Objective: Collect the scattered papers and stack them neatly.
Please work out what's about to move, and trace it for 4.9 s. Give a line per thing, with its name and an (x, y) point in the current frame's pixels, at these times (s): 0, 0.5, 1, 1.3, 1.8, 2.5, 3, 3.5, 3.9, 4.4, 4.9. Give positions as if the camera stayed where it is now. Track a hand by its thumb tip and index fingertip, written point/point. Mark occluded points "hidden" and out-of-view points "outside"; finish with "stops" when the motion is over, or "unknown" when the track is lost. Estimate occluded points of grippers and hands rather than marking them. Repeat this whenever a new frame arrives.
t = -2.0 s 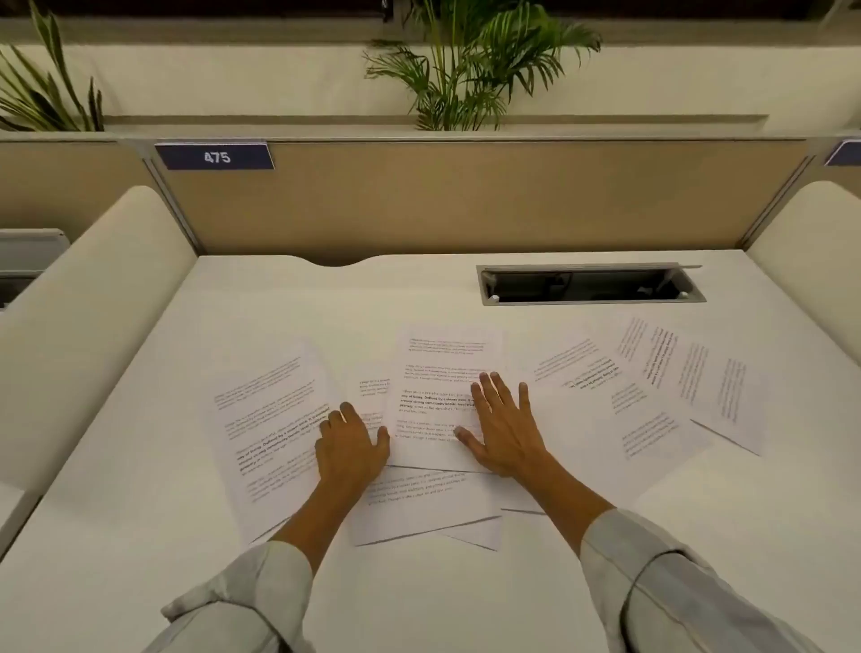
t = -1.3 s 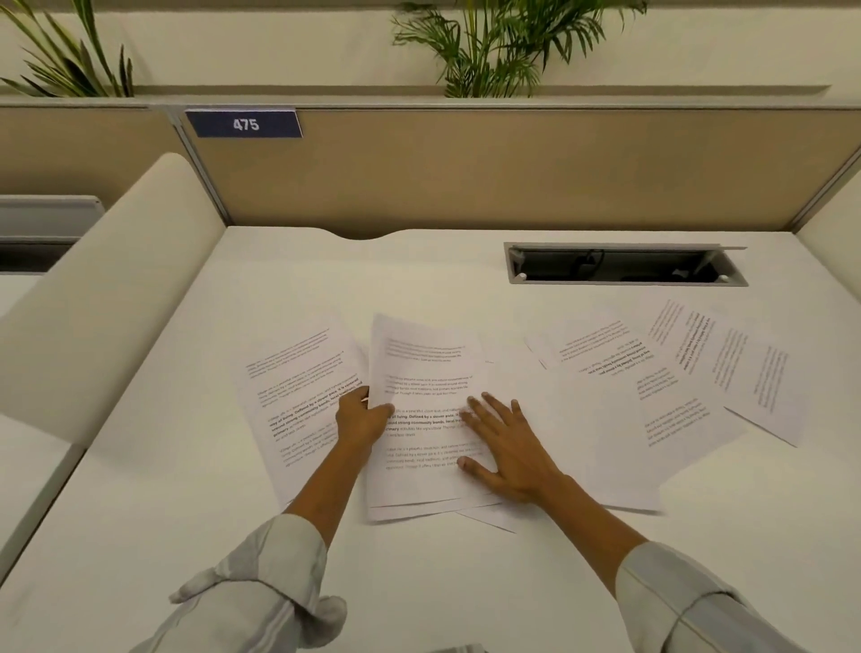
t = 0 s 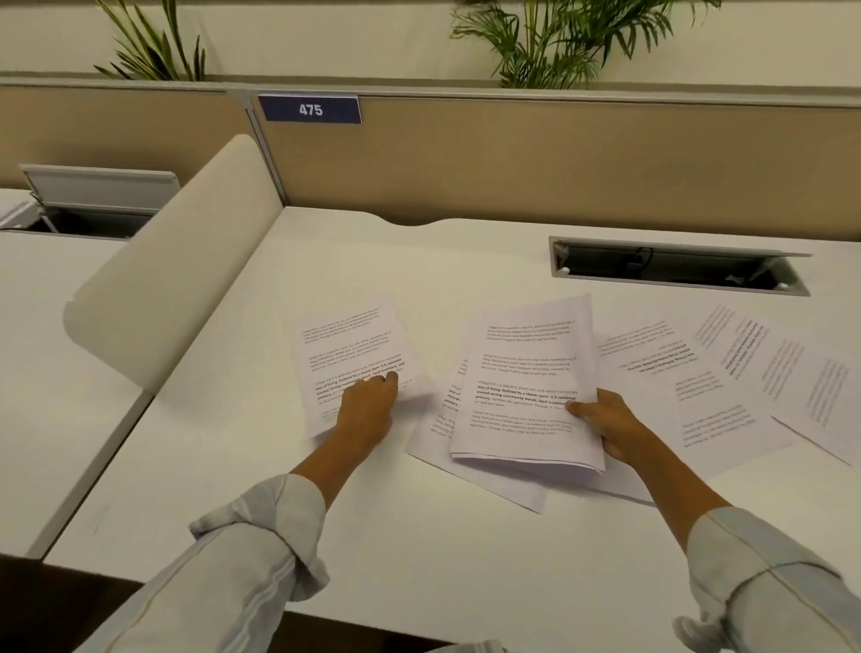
stack of printed papers: (529, 386) (521, 377) (461, 373) (458, 383) (422, 356) (413, 339) (476, 359) (426, 337) (379, 330) (385, 352) (446, 379)
printed paper sheet: (354, 364) (461, 368) hidden hidden hidden hidden hidden hidden hidden hidden hidden
printed sheet with blank back: (632, 424) (632, 424) (632, 424) (632, 424) (594, 413) (571, 318) (490, 350) hidden hidden hidden hidden
printed paper sheet: (464, 438) (464, 438) (464, 438) (464, 438) (464, 438) (464, 438) (464, 438) (464, 438) (498, 408) (543, 321) (487, 344)
left hand: (378, 399)/(385, 380) (477, 454)/(473, 433) (420, 377)/(417, 369) (418, 381)/(418, 365) (389, 364)/(387, 349) (390, 344)/(386, 327) (415, 328)/(430, 331) (392, 359)/(390, 333) (353, 352)/(346, 325) (354, 372)/(351, 346) (412, 365)/(417, 351)
right hand: (564, 406)/(561, 393) (512, 390)/(507, 382) (508, 386)/(494, 379) (512, 367)/(497, 365) (576, 489)/(551, 421) (632, 307)/(605, 301) (537, 323)/(541, 314) (526, 325)/(544, 327) (516, 443)/(552, 427) (601, 318)/(613, 301) (536, 357)/(540, 352)

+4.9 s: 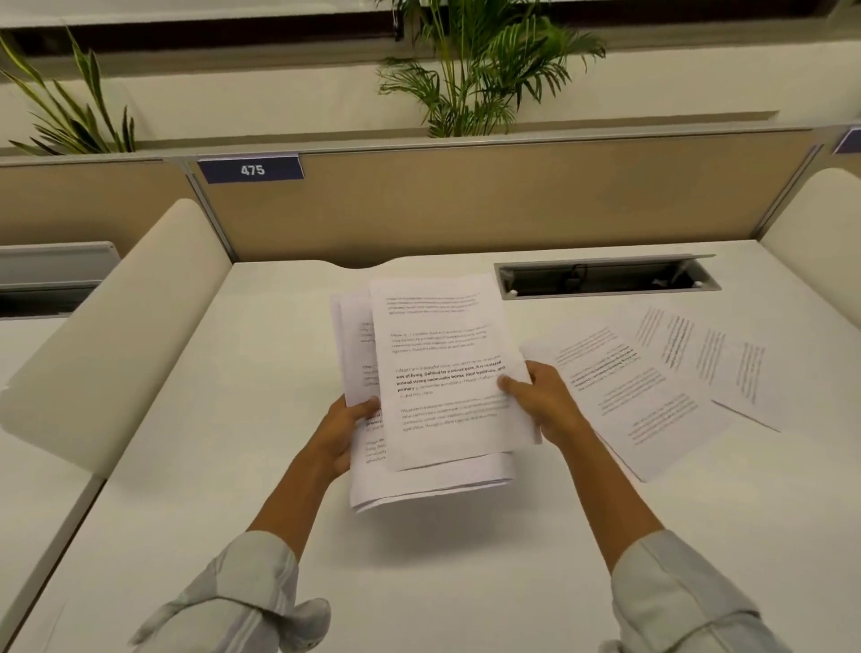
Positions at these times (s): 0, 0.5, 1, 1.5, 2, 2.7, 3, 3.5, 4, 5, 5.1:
stack of printed papers: (417, 411) (459, 400) (466, 386) (445, 365) (443, 374) (444, 378) (456, 373) (486, 373) (495, 366) (505, 350) (509, 352)
printed paper sheet: (630, 394) (630, 394) (630, 377) (588, 403) (584, 393) (622, 315) (567, 290) (492, 352) hidden hidden hidden
printed paper sheet: (704, 357) (704, 357) (704, 357) (704, 357) (704, 357) (704, 357) (704, 357) (704, 357) (704, 357) (629, 256) (599, 238)
left hand: (382, 402)/(385, 388) (428, 412)/(427, 394) (437, 399)/(434, 380) (417, 380)/(412, 359) (416, 388)/(413, 367) (413, 389)/(412, 371) (434, 374)/(434, 359) (456, 372)/(454, 364) (461, 382)/(461, 359) (477, 369)/(474, 350) (479, 371)/(477, 350)
right hand: (498, 377)/(501, 372) (513, 404)/(527, 388) (615, 432)/(614, 420) (677, 442)/(649, 431) (589, 400)/(653, 415) (660, 355)/(668, 347) (610, 330)/(613, 317) (532, 381)/(533, 367) (624, 375)/(652, 375) (627, 293)/(627, 284) (602, 297)/(592, 279)

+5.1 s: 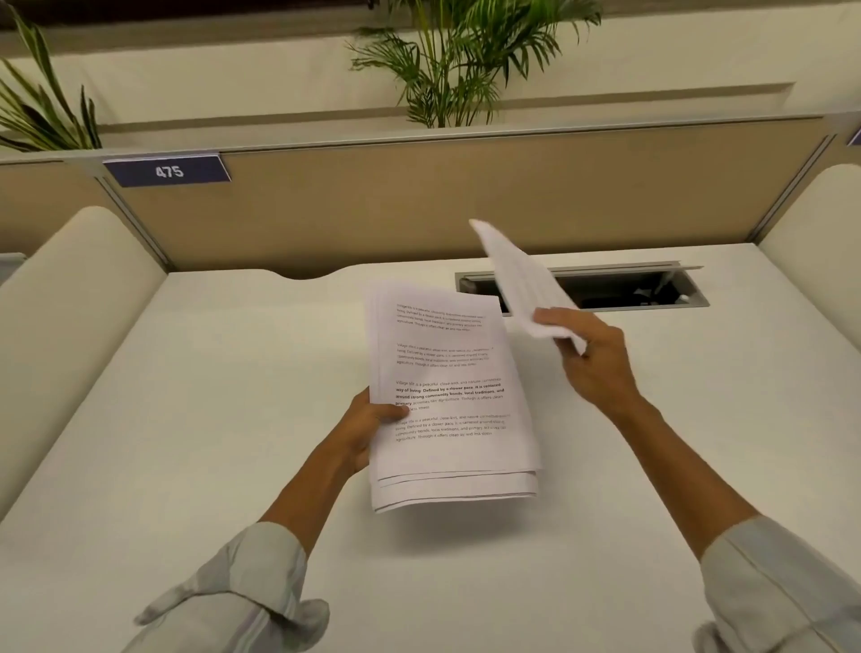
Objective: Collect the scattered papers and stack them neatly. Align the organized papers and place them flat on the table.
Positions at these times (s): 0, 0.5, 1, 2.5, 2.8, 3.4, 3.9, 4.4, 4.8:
stack of printed papers: (448, 394) (432, 405) (414, 407) (414, 362) (396, 376) (403, 415) (408, 403) (413, 397) (436, 341)
printed paper sheet: (527, 285) (384, 445) hidden hidden hidden hidden hidden hidden hidden
left hand: (410, 419)/(412, 391) (377, 420)/(386, 401) (335, 380)/(378, 384) (299, 371)/(291, 355) (329, 401)/(325, 367) (340, 409)/(333, 387) (342, 412)/(336, 388) (348, 415)/(341, 387) (373, 357)/(347, 365)
right hand: (552, 336)/(540, 316) (489, 441)/(478, 369) (460, 384)/(451, 376) (483, 380)/(488, 358) (463, 393)/(467, 367) (466, 439)/(461, 400) (467, 429)/(469, 396) (469, 437)/(472, 411) (432, 430)/(446, 397)

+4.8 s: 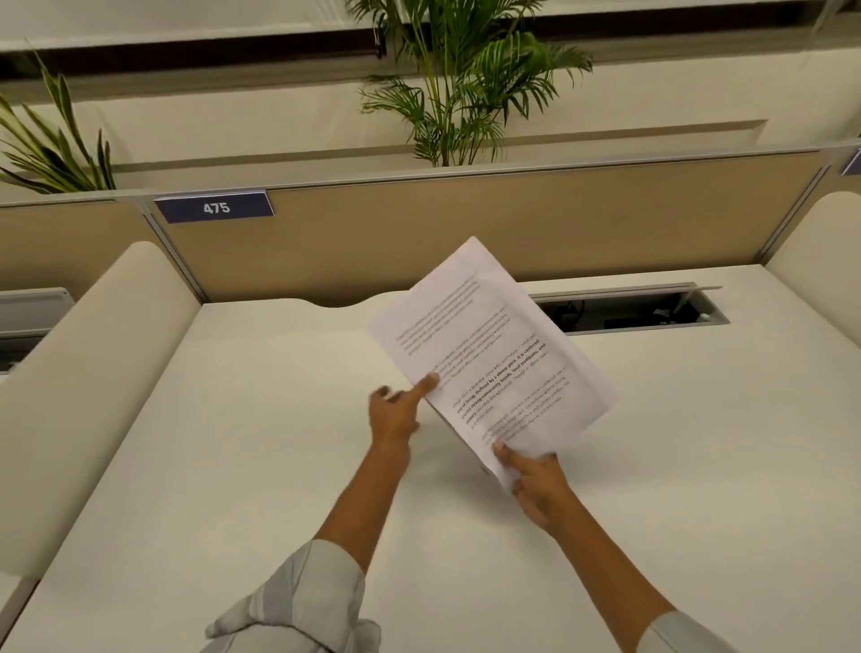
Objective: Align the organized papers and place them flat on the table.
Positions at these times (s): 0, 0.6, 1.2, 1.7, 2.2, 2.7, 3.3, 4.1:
stack of printed papers: (491, 361) (459, 347) (459, 374) (457, 361) (433, 347) stops
left hand: (434, 378)/(401, 387) (430, 385)/(424, 369) (427, 411)/(420, 383) (421, 418)/(419, 407) (406, 393)/(402, 388) (406, 382)/(402, 377) (409, 384)/(404, 388) (394, 394)/(381, 398)
right hand: (493, 448)/(501, 415) (525, 415)/(531, 393) (505, 424)/(500, 401) (509, 429)/(501, 422) (486, 393)/(483, 388) (479, 383)/(475, 383) (479, 385)/(476, 385) (481, 377)/(487, 385)

